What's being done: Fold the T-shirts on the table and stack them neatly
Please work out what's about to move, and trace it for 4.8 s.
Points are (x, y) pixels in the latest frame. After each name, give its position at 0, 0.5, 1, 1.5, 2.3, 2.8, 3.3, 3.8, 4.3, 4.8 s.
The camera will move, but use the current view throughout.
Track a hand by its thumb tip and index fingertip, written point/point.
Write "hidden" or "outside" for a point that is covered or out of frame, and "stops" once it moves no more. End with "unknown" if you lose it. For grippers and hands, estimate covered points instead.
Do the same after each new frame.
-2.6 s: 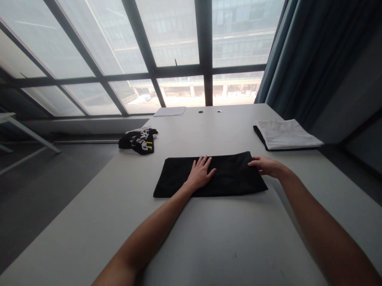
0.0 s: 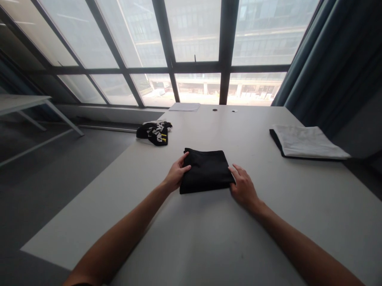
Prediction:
plain black T-shirt: (206, 171) (203, 171) (204, 171) (203, 172) (213, 186) stops
left hand: (193, 167)/(189, 153) (188, 172)/(186, 158) (196, 166)/(199, 157) (200, 170)/(200, 159) (209, 182)/(211, 168) (207, 176)/(207, 162) (203, 171)/(203, 160) (194, 164)/(196, 153) (208, 180)/(211, 166) (210, 185)/(213, 170)
right hand: (235, 182)/(229, 168) (234, 185)/(225, 171) (232, 183)/(219, 173) (232, 188)/(217, 180) (230, 168)/(233, 159) (216, 191)/(217, 175) (216, 190)/(217, 174) (217, 191)/(217, 175) (216, 194)/(212, 179) (222, 183)/(220, 172)

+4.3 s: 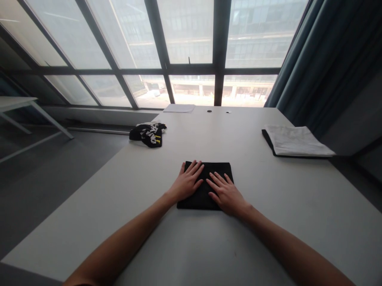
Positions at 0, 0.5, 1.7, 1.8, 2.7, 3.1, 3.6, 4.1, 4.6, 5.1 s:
plain black T-shirt: (205, 185) (207, 185) (208, 185) (208, 186) (247, 172) (291, 136) (291, 137) (289, 136) (296, 135) (295, 140)
left hand: (202, 180)/(205, 166) (205, 186)/(207, 171) (185, 179)/(185, 170) (185, 180)/(186, 171) (233, 161)/(226, 146) (274, 128)/(270, 113) (280, 131)/(272, 120) (277, 133)/(274, 122) (257, 130)/(259, 121) (211, 160)/(215, 154)
right hand: (210, 193)/(206, 179) (216, 183)/(214, 172) (234, 179)/(235, 175) (232, 183)/(233, 180) (271, 172)/(264, 160) (314, 133)/(314, 125) (312, 136)/(316, 130) (315, 139)/(317, 134) (271, 135)/(273, 131) (239, 150)/(239, 145)

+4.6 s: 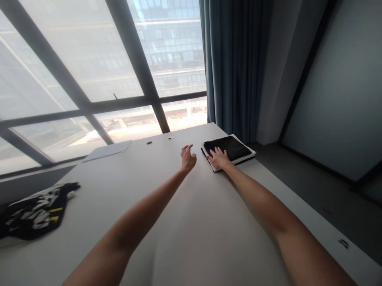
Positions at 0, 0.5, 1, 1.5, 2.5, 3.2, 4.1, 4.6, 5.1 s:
black T-shirt with white and yellow print: (35, 213) (35, 213) (35, 213) (35, 213) (35, 213) (35, 213) (39, 218) (48, 218) (55, 212)
left hand: (193, 155)/(193, 145) (144, 215)/(151, 202) (136, 240)/(141, 220) unknown
right hand: (207, 155)/(210, 150) (179, 185)/(180, 178) (155, 221)/(159, 206) (146, 237)/(150, 216) (148, 236)/(151, 216) unknown

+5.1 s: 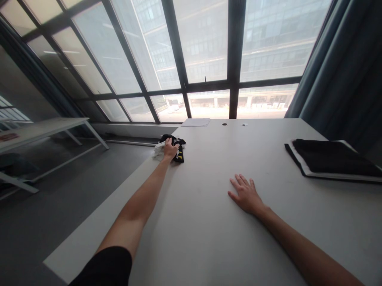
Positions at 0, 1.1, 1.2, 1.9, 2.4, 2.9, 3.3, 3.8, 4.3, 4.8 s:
black T-shirt with white and yellow print: (174, 149) (221, 156) (223, 156) (226, 159) (230, 160) (229, 164) (229, 167) (227, 167) (218, 175) (229, 176)
left hand: (177, 144)/(175, 138) (224, 174)/(223, 167) (227, 175)/(226, 169) (218, 166)/(221, 160) (240, 192)/(246, 187) (227, 169)/(231, 163) (213, 163)/(214, 158) (214, 165)/(217, 157) (194, 176)/(193, 177) (223, 179)/(221, 171)

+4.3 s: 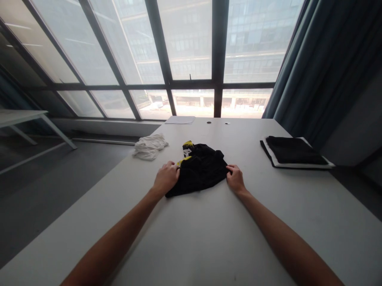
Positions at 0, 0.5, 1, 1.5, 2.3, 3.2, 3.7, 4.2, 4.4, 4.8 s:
black T-shirt with white and yellow print: (199, 169) (211, 171) (211, 174) (210, 173) (209, 172) (212, 167) (210, 167) (200, 194) (200, 195) (205, 190)
left hand: (178, 173)/(176, 174) (206, 174)/(204, 166) (193, 153)/(197, 149) (206, 147)/(206, 144) (202, 150)/(202, 147) (189, 161)/(189, 163) (187, 160)/(185, 158) (136, 221)/(153, 209) (155, 193)/(166, 186) (193, 182)/(197, 172)
right hand: (230, 172)/(224, 166) (246, 166)/(241, 161) (226, 171)/(222, 171) (225, 172)/(225, 174) (226, 173)/(226, 170) (232, 161)/(232, 163) (230, 168)/(228, 166) (218, 261)/(215, 255) (216, 194)/(211, 194) (220, 182)/(226, 172)

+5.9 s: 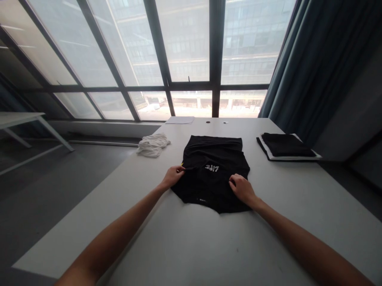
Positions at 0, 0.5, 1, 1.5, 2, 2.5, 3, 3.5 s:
black T-shirt with white and yellow print: (213, 169) (213, 170) (213, 174) (214, 184) (215, 186) stops
left hand: (185, 172)/(184, 170) (160, 176)/(158, 171) (181, 208)/(184, 209) (178, 180)/(182, 172) (167, 187)/(164, 176) (187, 201)/(193, 186) (215, 197)/(218, 181) (214, 213)/(220, 192)
right hand: (231, 181)/(230, 183) (275, 181)/(278, 177) (245, 210)/(245, 217) (255, 182)/(255, 172) (268, 190)/(274, 181) (247, 201)/(247, 186) (219, 193)/(216, 180) (219, 208)/(216, 191)

